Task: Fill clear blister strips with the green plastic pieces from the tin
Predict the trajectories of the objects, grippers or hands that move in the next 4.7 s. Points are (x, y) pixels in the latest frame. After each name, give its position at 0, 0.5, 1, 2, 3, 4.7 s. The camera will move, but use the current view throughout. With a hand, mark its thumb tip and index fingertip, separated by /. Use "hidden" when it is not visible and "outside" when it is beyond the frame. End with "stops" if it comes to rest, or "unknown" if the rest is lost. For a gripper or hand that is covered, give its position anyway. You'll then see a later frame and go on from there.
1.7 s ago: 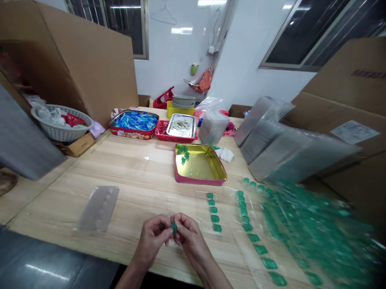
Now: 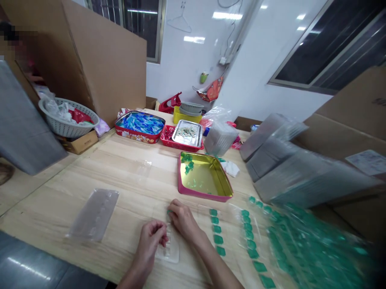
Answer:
green plastic piece: hidden hidden (188, 167) (170, 222) (167, 215) (167, 215)
green plastic piece: hidden hidden hidden hidden (171, 238) (167, 224)
right hand: (173, 215)/(168, 220) (185, 180)/(182, 183) (188, 172)/(188, 170) (174, 224)/(173, 227) (173, 234)/(172, 230) (199, 172)/(196, 174)

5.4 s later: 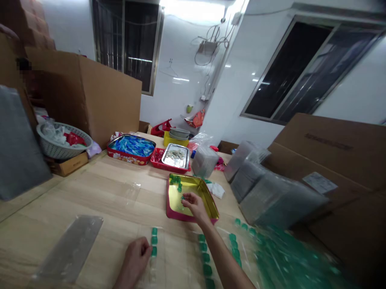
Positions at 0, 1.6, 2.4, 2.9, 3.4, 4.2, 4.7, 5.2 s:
green plastic piece: (183, 201) (151, 268) stops
green plastic piece: hidden hidden hidden hidden (180, 185) (146, 279) (146, 283) (142, 282)
right hand: (180, 199)/(182, 198) (150, 263)/(153, 272) (153, 266)/(144, 265) (180, 196)/(178, 199) (179, 183)/(180, 185) (149, 282)/(147, 284) (152, 284)/outside (148, 283)/outside

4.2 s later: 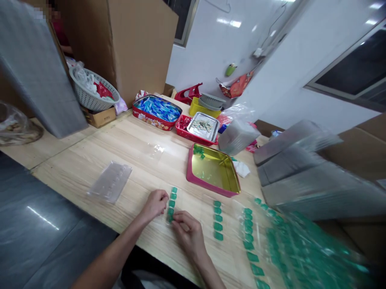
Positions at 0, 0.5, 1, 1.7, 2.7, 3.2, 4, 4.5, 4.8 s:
left hand: (166, 197)/(168, 202) (166, 197)/(168, 202) (166, 198)/(168, 202) (167, 199)/(168, 203) (166, 198)/(168, 203) (166, 199)/(168, 203) (169, 200)/(169, 204) (168, 218)/(170, 221) (168, 219)/(170, 221)
right hand: (173, 221)/(171, 222) (175, 223)/(172, 228) (172, 221)/(170, 230) (170, 223)/(165, 222) (173, 224)/(170, 222) (169, 222)/(164, 220) (174, 225)/(169, 220) (178, 222)/(175, 218) (178, 222)/(177, 220)

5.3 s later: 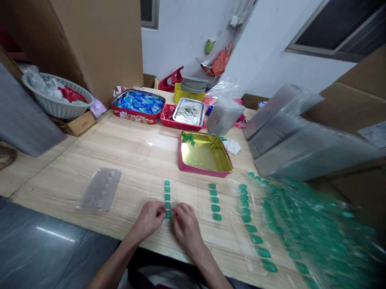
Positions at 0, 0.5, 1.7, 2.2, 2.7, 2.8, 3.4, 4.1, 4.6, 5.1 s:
clear blister strip: (168, 198) hidden (164, 149) stops
green plastic piece: (167, 183) hidden (163, 142) stops
green plastic piece: (167, 190) hidden (164, 145) stops
green plastic piece: (168, 197) hidden (164, 149) stops
green plastic piece: (168, 206) hidden (165, 153) stops
green plastic piece: (168, 215) hidden (165, 156) stops
handful of green plastic pieces: (188, 138) (188, 138) (186, 133) (186, 133) (185, 135) (190, 136) (183, 160) (155, 186) (151, 196) (154, 199)
green plastic piece: hidden hidden hidden hidden hidden hidden (207, 131) (163, 181) (163, 188) (160, 189)
left hand: (162, 213)/(167, 215) (155, 196)/(158, 195) unknown

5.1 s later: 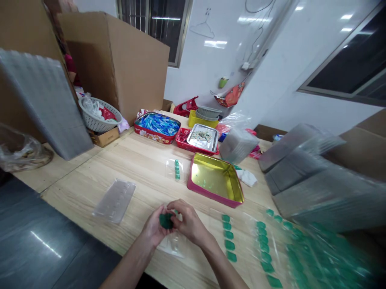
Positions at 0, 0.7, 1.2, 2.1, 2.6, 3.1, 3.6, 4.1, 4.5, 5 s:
handful of green plastic pieces: (165, 220) (170, 233) (170, 236) (167, 232) (161, 236) (161, 235) (161, 234) (167, 236) (162, 231) (163, 231)
green plastic piece: hidden (175, 226) (179, 222) (175, 213) stops
green plastic piece: hidden hidden hidden hidden (181, 224) (175, 221) stops
left hand: (166, 204)/(170, 211) (175, 219)/(178, 223) (177, 220)/(176, 224) (166, 208)/(172, 222) (164, 217)/(166, 223) (164, 216)/(167, 222) (160, 211)/(166, 219) (173, 227)/(172, 225) (166, 218)/(167, 224) (163, 217)/(167, 222)
right hand: (176, 218)/(167, 213) (177, 229)/(177, 228) (178, 219)/(183, 220) (170, 236)/(164, 230) (183, 228)/(179, 224) (180, 225)/(173, 221) (177, 223)/(172, 225) (176, 238)/(170, 231) (182, 233)/(177, 231) (174, 233)/(171, 229)

